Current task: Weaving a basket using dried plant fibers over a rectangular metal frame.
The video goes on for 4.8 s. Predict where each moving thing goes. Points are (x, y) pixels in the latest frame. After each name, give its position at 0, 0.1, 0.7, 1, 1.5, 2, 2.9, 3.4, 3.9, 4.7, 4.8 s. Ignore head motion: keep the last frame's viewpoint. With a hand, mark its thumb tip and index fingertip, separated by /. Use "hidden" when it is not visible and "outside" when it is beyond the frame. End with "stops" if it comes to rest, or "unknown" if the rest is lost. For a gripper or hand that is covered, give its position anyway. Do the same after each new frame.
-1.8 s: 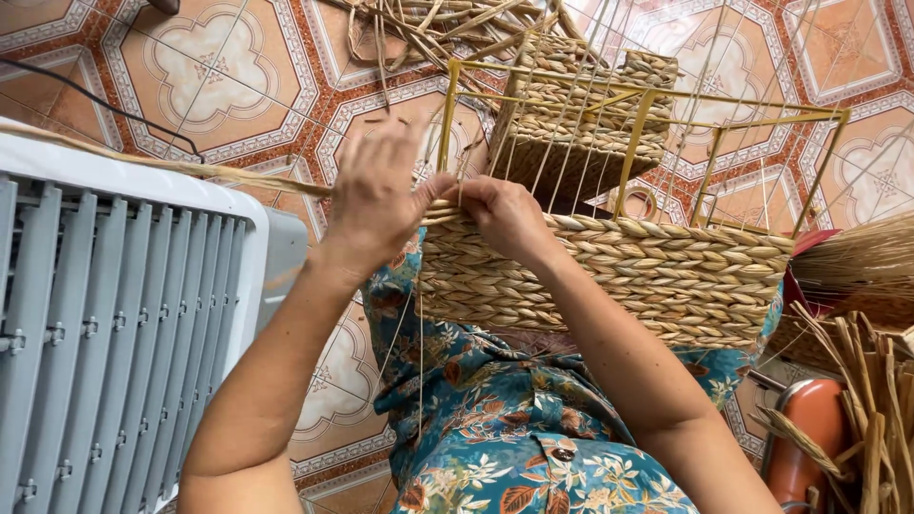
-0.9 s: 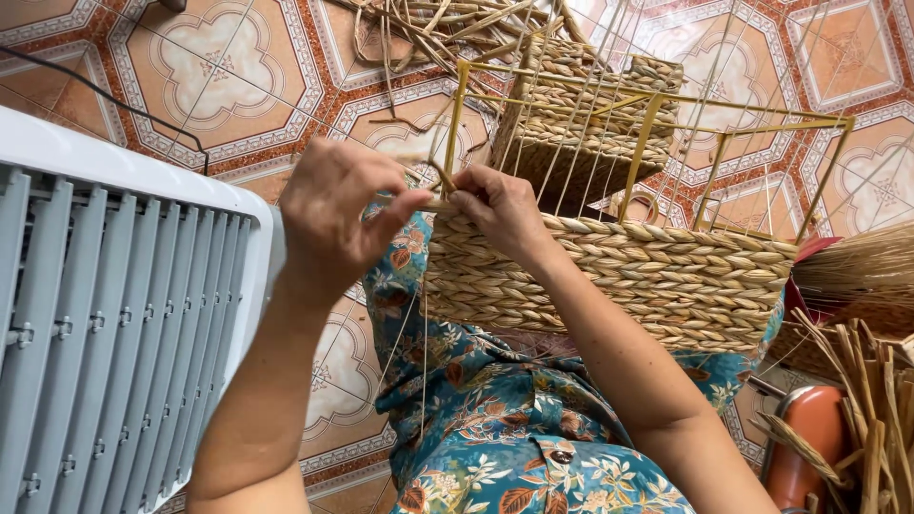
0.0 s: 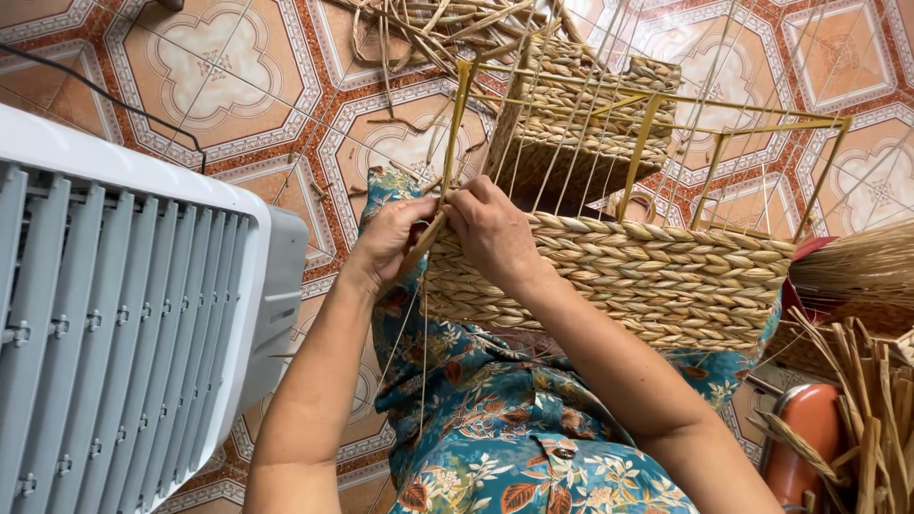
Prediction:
partly woven basket on a yellow metal frame: (611, 260) (611, 259) (612, 262) (606, 257) (606, 259) (606, 259) (574, 241) (607, 245) stops
long dried water hyacinth strand: (420, 248) (420, 248) (420, 255) (424, 247) (413, 278) stops
left hand: (434, 201)/(449, 205) (432, 198)/(444, 204) (429, 208)/(438, 210) (399, 191)/(398, 184) (354, 161)/(357, 139) (369, 206)/(383, 208) (398, 168)/(400, 171) (395, 173)/(399, 181) (396, 174)/(404, 179) stops
right hand: (446, 207)/(453, 201) (448, 206)/(456, 205) (453, 208)/(455, 202) (488, 202)/(477, 191) (480, 204)/(477, 191) (548, 211)/(540, 204) (747, 266)/(778, 252) (832, 280)/(842, 265) (876, 274)/(881, 261) (867, 252)/(867, 252) (876, 262)/(875, 259)

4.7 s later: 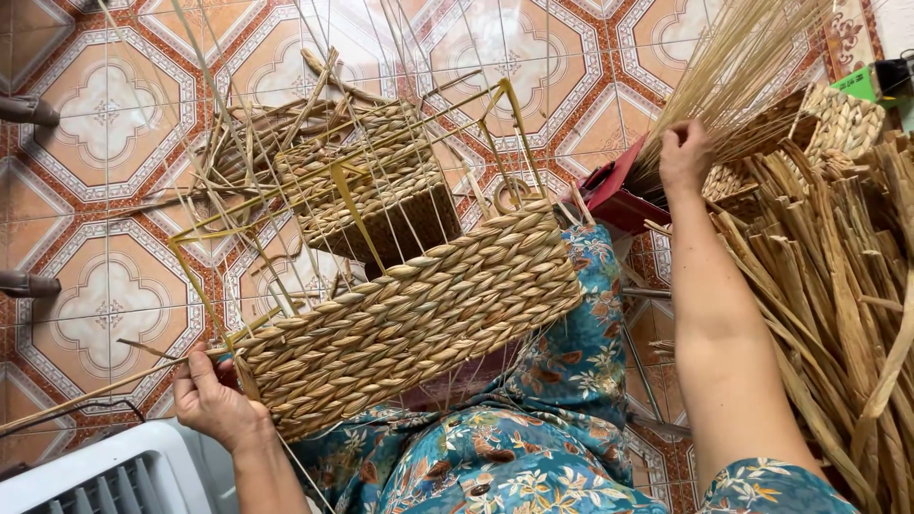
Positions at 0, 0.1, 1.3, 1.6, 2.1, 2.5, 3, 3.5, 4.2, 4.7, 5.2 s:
partly woven basket on a yellow metal frame: (400, 297) (401, 297) (401, 298) (398, 297) (395, 296) (387, 314) stops
thin pale reed: hidden hidden hidden (697, 112) (739, 114) (619, 213) (398, 395) (398, 448) (340, 374) (215, 385) (194, 392)
left hand: (189, 352)/(201, 350) (189, 352)/(201, 349) (190, 352)/(200, 348) (188, 352)/(199, 350) (184, 348)/(193, 345) (163, 402)/(122, 404) (295, 348)/(329, 289) (320, 386)/(352, 347) (363, 400)/(389, 386) (110, 396)/(168, 372) (123, 414)/(168, 390)
right hand: (674, 132)/(675, 132) (687, 135)/(685, 133) (684, 130)/(684, 119) (676, 126)/(678, 120) (769, 98)/(768, 102) unknown

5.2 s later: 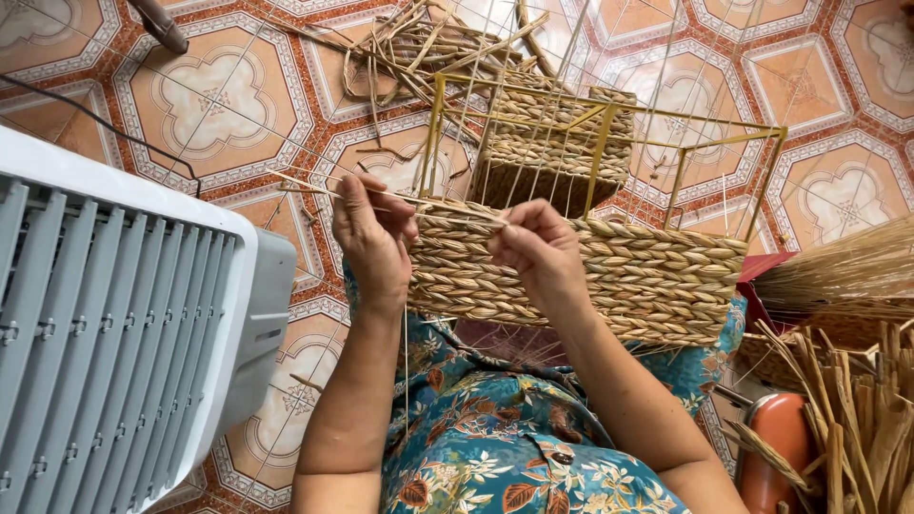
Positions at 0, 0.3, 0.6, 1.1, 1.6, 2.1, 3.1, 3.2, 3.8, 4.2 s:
partly woven basket on a yellow metal frame: (580, 254) (580, 254) (580, 254) (580, 243) (587, 246) stops
thin pale reed: (407, 206) (358, 320) (344, 317) (325, 311) (364, 290) (355, 295) (377, 311) (379, 312) (373, 300) (395, 107)
long dried water hyacinth strand: (410, 242) (410, 242) (410, 242) (410, 242) (410, 242) (410, 242) (279, 350) (263, 355) (323, 271) (319, 273)
left hand: (348, 186)/(383, 191) (402, 230)/(411, 224) (379, 238)/(383, 227) (394, 214)/(395, 205) (406, 193)/(414, 203) (394, 194)/(383, 191) (420, 211)/(411, 202) (415, 203)/(410, 193) (430, 199)/(416, 193) (419, 205)/(423, 199)
right hand: (511, 228)/(515, 227) (686, 49)/(681, 50) (529, 12)/outside (390, 188)/(401, 184) (420, 187)/(427, 188) (420, 194)/(414, 185) (415, 183)/(421, 180) (412, 182)/(421, 181) (420, 184)/(421, 182) (437, 164)/(438, 164)

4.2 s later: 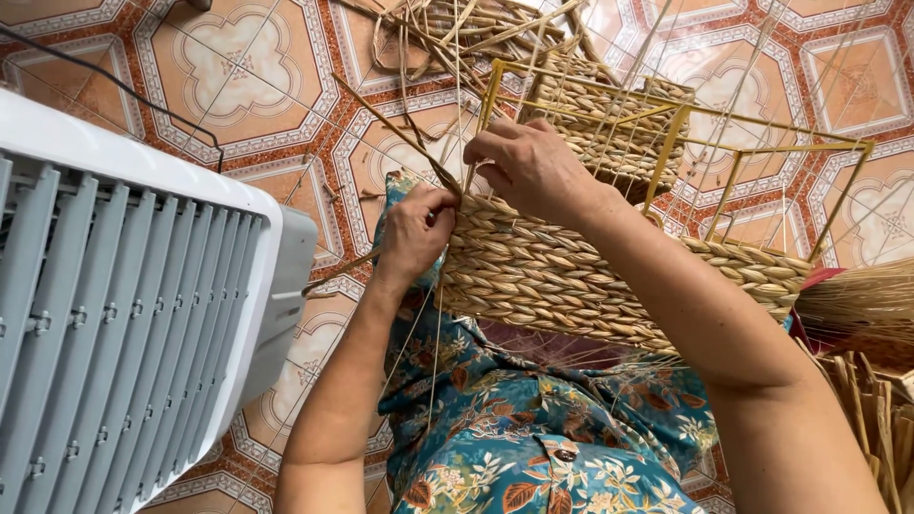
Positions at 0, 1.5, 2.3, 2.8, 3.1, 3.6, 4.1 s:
thin pale reed: (460, 121) (428, 93) stops
long dried water hyacinth strand: (343, 270) (344, 279) (358, 234) (383, 201) (471, 192) (474, 196) (515, 216)
left hand: (449, 205)/(453, 199) (455, 193)/(445, 206) (459, 185)/(458, 208) (462, 177)/(451, 204) (459, 181)/(448, 193) stops
right hand: (473, 165)/(474, 164) (489, 198)/(469, 195) (494, 183)/(495, 172) (486, 184)/(483, 175) (479, 190)/(484, 180) (483, 183)/(491, 181) (526, 249)/(550, 242)

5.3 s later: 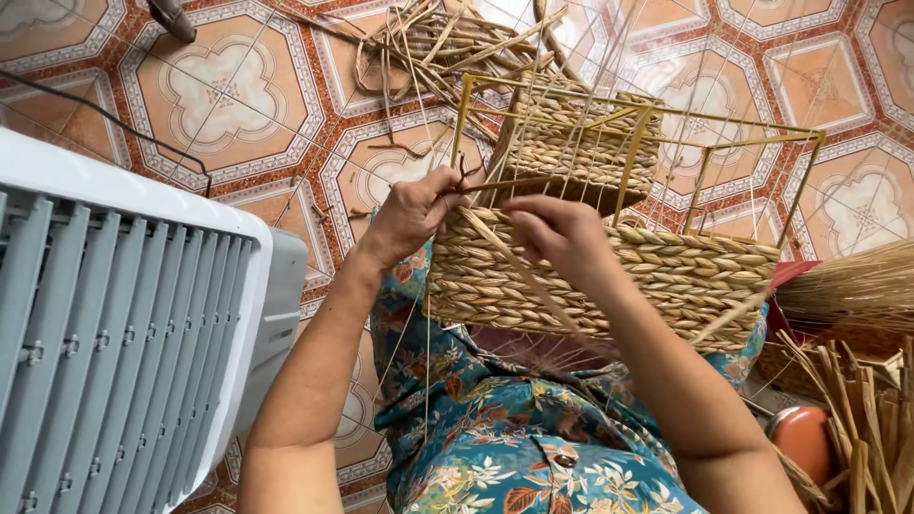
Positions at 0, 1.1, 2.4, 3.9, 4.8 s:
partly woven basket on a yellow metal frame: (604, 258) (606, 260) (591, 243) (600, 249) (600, 249)
long dried water hyacinth strand: (536, 286) (536, 286) (486, 224) (537, 271) (537, 271)
long dried water hyacinth strand: hidden hidden hidden (894, 312) (782, 233)
left hand: (465, 198)/(464, 189) (462, 185)/(464, 185) (436, 183)/(433, 183) (415, 192)/(414, 178) (638, 297)/(659, 283)
right hand: (517, 219)/(506, 211) (488, 181)/(488, 174) (498, 201)/(514, 200) (892, 333)/(900, 324) (767, 240)/(734, 243)

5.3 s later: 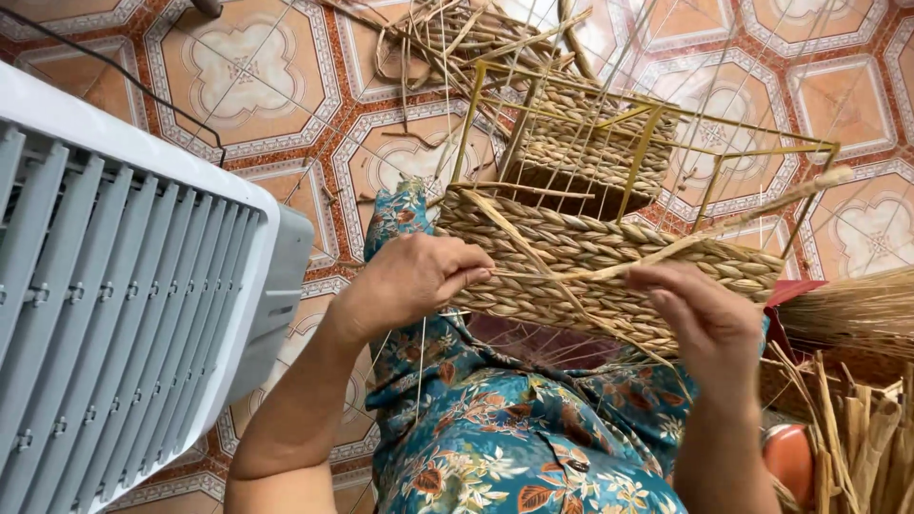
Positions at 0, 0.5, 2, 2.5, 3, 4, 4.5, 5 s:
long dried water hyacinth strand: (550, 276) (550, 276) (550, 276) (550, 276) (550, 276) (550, 276) (498, 237) (539, 276)
long dried water hyacinth strand: (650, 260) (579, 158) (480, 194) (568, 199) (569, 200) (583, 154) (665, 107) (501, 197)
left hand: (486, 271)/(489, 261) (374, 166)/(381, 158) (370, 209)/(382, 201) (467, 176)/(479, 156) (469, 184)/(473, 180) (473, 179)/(472, 175) (477, 171)/(477, 173) (486, 182)/(496, 185)
right hand: (643, 297)/(629, 279) (604, 181)/(609, 162) (512, 203)/(515, 197) (514, 200)/(504, 195) (529, 189)/(532, 183) (503, 166)/(496, 160) (542, 234)/(548, 243) (519, 207)/(529, 197)

